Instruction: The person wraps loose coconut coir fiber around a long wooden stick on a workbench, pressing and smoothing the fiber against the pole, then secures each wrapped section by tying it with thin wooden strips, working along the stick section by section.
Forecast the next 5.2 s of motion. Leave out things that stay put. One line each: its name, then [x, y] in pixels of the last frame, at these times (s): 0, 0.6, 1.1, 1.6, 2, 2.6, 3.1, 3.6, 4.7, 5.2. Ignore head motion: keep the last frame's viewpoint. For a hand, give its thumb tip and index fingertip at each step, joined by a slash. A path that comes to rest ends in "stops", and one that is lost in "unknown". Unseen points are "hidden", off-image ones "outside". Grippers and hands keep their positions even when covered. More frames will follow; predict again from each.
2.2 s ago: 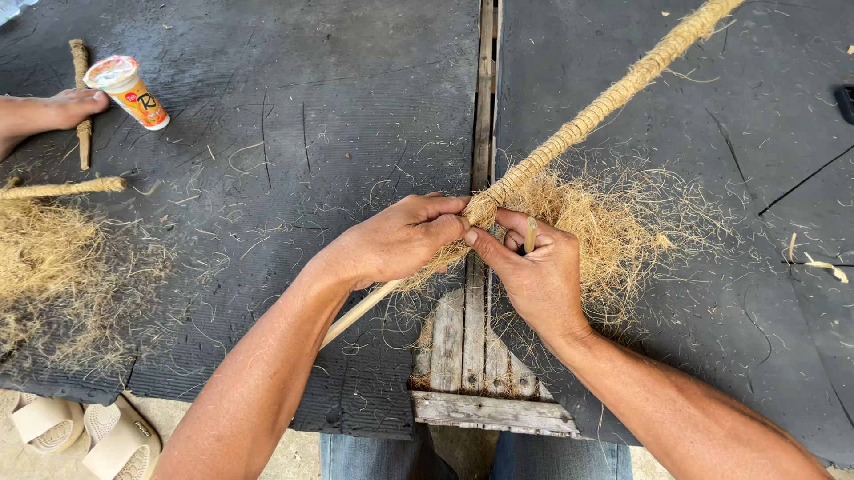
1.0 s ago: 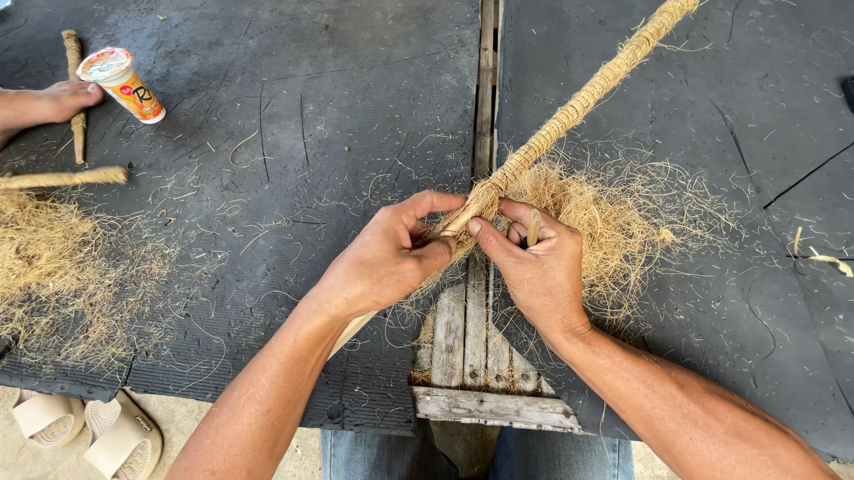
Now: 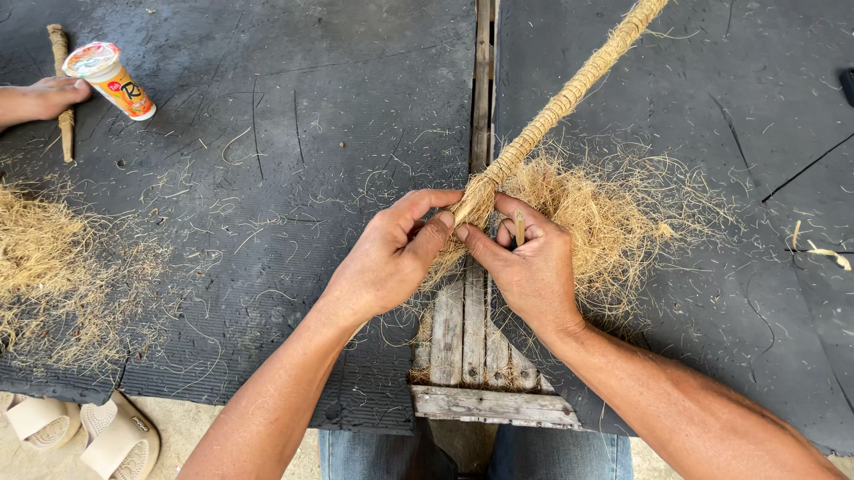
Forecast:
left hand: [447, 221]/[458, 201] [445, 238]/[465, 202] [447, 262]/[459, 194] [460, 251]/[461, 197] [448, 216]/[463, 201] [441, 210]/[462, 207] [431, 215]/[443, 215] [429, 237]/[448, 207] [434, 289]/[449, 208] [450, 249]/[451, 205]
right hand: [462, 231]/[474, 201] [470, 229]/[481, 198] [477, 220]/[479, 196] [464, 231]/[484, 190] [469, 223]/[478, 195] [470, 223]/[479, 193] [469, 224]/[482, 195] [460, 236]/[478, 192] [461, 235]/[488, 192] [473, 230]/[485, 193]

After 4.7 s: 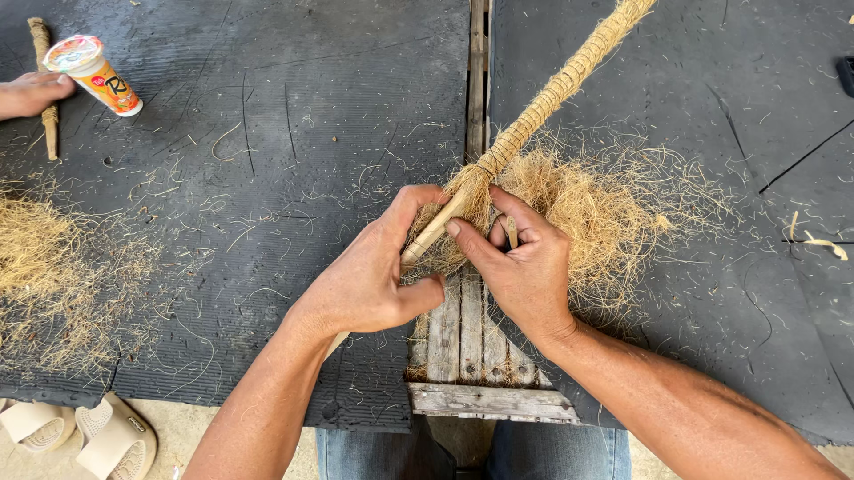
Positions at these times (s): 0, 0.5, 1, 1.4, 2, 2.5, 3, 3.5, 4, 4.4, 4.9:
short thin wooden strip: [511, 232] [514, 232] [533, 218] [543, 214] stops
left hand: [430, 284]/[444, 202] [446, 243]/[447, 198] [451, 257]/[442, 198] [457, 269]/[454, 205] [464, 239]/[455, 204] [455, 226]/[450, 197] [461, 227]/[444, 196] [460, 217]/[447, 182] [464, 217]/[462, 179] [461, 216]/[463, 175] [460, 224]/[489, 177]
right hand: [457, 229]/[484, 185] [469, 224]/[481, 187] [501, 197]/[488, 237] [490, 204]/[481, 196] stops

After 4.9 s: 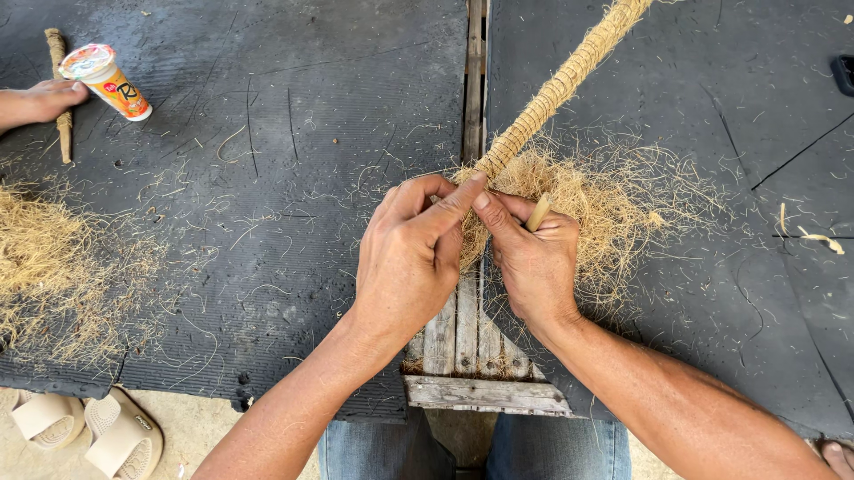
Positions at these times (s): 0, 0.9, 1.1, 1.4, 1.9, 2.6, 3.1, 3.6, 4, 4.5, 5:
long coir-wrapped wooden stick: [510, 141] [509, 143] [509, 142] [503, 140] [503, 139] [505, 141] [505, 140] [502, 139] [489, 136] [465, 135] [483, 135]
short thin wooden strip: [539, 213] [538, 214] [540, 213] [541, 217] [539, 218] [539, 216] [541, 213] [540, 211] [531, 208] [533, 206] [556, 203]
left hand: [456, 222]/[483, 176] [464, 208]/[464, 165] [472, 209]/[465, 167] [464, 207]/[458, 163] [460, 203]/[456, 162] [463, 216]/[459, 169] [466, 219]/[459, 166] [464, 216]/[458, 175] [462, 207]/[464, 184] [443, 200]/[447, 173] [456, 207]/[460, 185]
right hand: [485, 202]/[476, 195] [482, 202]/[474, 196] [487, 204]/[475, 208] [499, 196]/[495, 234] [482, 209]/[472, 200] [480, 211]/[476, 203] [481, 210]/[478, 202] [482, 207]/[477, 203] [484, 196]/[468, 209] [502, 187]/[472, 190] [531, 184]/[506, 201]

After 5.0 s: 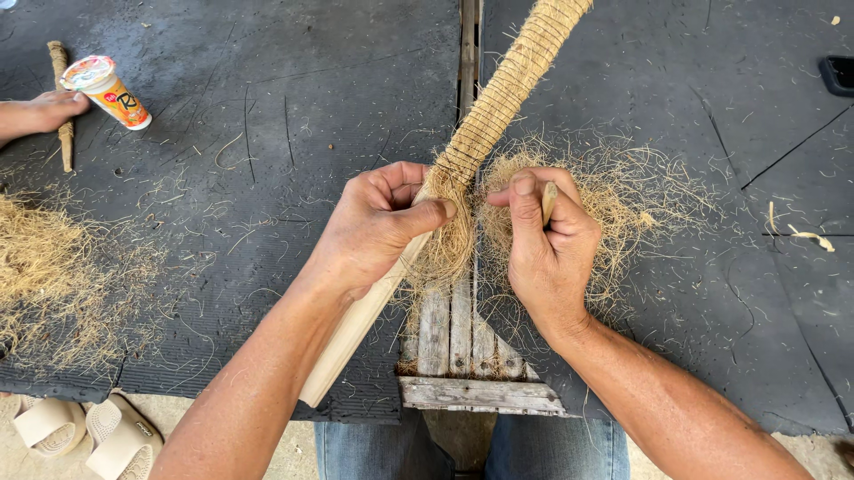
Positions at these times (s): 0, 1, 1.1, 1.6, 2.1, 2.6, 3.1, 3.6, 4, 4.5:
long coir-wrapped wooden stick: [474, 139] [502, 147] [503, 147] [506, 150] [509, 142] [521, 130] [544, 120] [576, 105] [583, 102] [526, 153]
short thin wooden strip: [547, 204] [529, 195] [529, 194] [531, 201] [536, 199] [550, 182] [568, 173] [599, 163] [582, 169] [534, 213]
left hand: [449, 210]/[453, 188] [466, 224]/[437, 161] [465, 222]/[437, 167] [464, 223]/[452, 201] [455, 210]/[460, 196] [450, 242]/[436, 193] [491, 302]/[472, 250] [500, 324]/[489, 294] [504, 267]/[497, 261] [476, 331]/[467, 314]
right hand: [521, 186]/[498, 203] [476, 206]/[472, 227] [476, 205]/[475, 225] [481, 217]/[477, 222] [482, 203]/[483, 233] [500, 183]/[493, 205] [515, 170]/[506, 187] [544, 155]/[541, 181] [535, 156]/[528, 178] [489, 198]/[487, 216]

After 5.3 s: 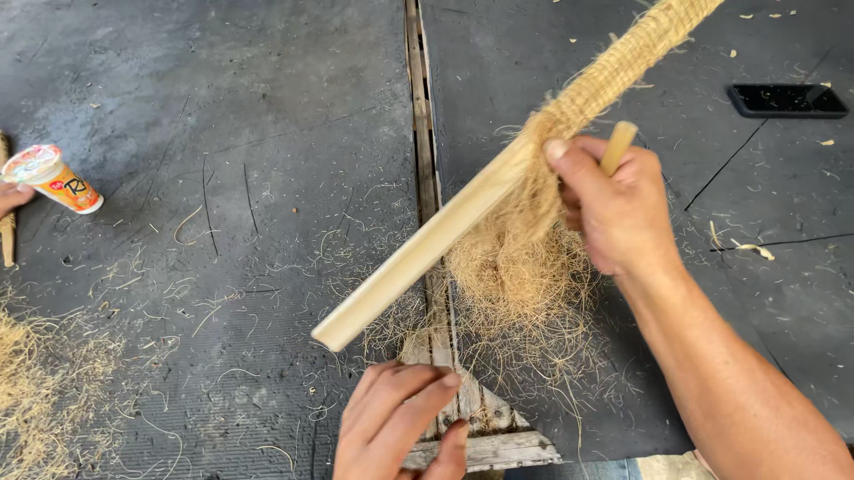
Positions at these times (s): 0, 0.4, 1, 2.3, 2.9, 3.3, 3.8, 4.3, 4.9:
long coir-wrapped wooden stick: [566, 115] [632, 122] [655, 129] [557, 166] [562, 166] [556, 167] [554, 170] stops
short thin wooden strip: [617, 148] [693, 152] [723, 159] [598, 214] [604, 223] [599, 229] [596, 233] [592, 236] [589, 237]
tuft of loose coir fiber: hidden hidden [500, 243] [473, 233] [481, 224] [487, 220] [489, 226] [501, 231] [500, 233]
left hand: [464, 423]/[452, 377] [462, 253]/[464, 231] [537, 300]/[510, 253] [470, 230]/[457, 235] [468, 227]/[463, 222] [481, 239]/[477, 209] [489, 251]/[494, 226] [500, 267]/[507, 245] [503, 278]/[512, 253]
right hand: [558, 148]/[547, 175] [631, 156]/[615, 161] [657, 175]/[632, 177] [542, 221]/[540, 233] [541, 227]/[540, 243] [537, 229]/[542, 255] [535, 233]/[544, 261] stops

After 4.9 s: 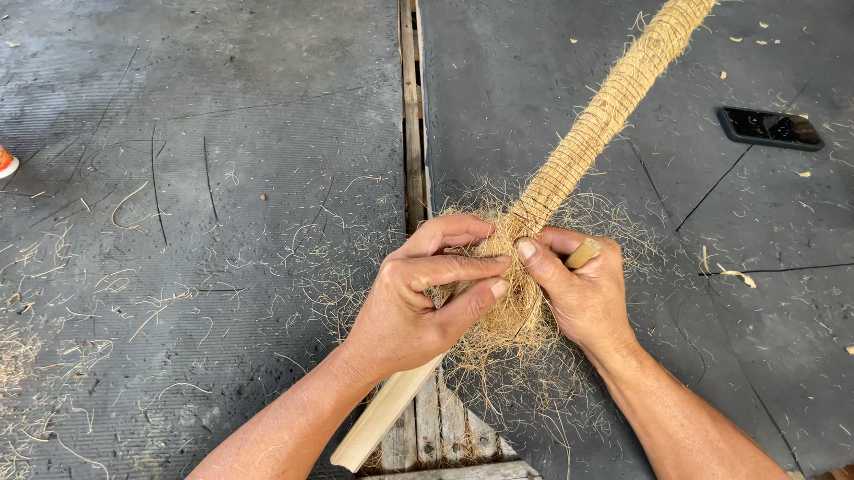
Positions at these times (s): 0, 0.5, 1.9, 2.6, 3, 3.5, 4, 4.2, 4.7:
long coir-wrapped wooden stick: [552, 184] [544, 186] [540, 183] [535, 183] [532, 184] stops
short thin wooden strip: [582, 253] [575, 253] [567, 257] [573, 252] [564, 253] [557, 256] stops
left hand: [497, 293]/[508, 267] [471, 245]/[479, 220] [492, 263]/[485, 241] [489, 260]/[488, 246] [487, 260]/[485, 246] [480, 256]/[483, 244] [481, 255]/[478, 228] [480, 258]/[492, 241] [482, 256]/[489, 232]
right hand: [522, 246]/[526, 272] [516, 245]/[510, 257] [514, 246]/[512, 269] [530, 261]/[506, 254] [503, 279]/[494, 253] [490, 274]/[488, 249] [484, 277]/[491, 259] stops

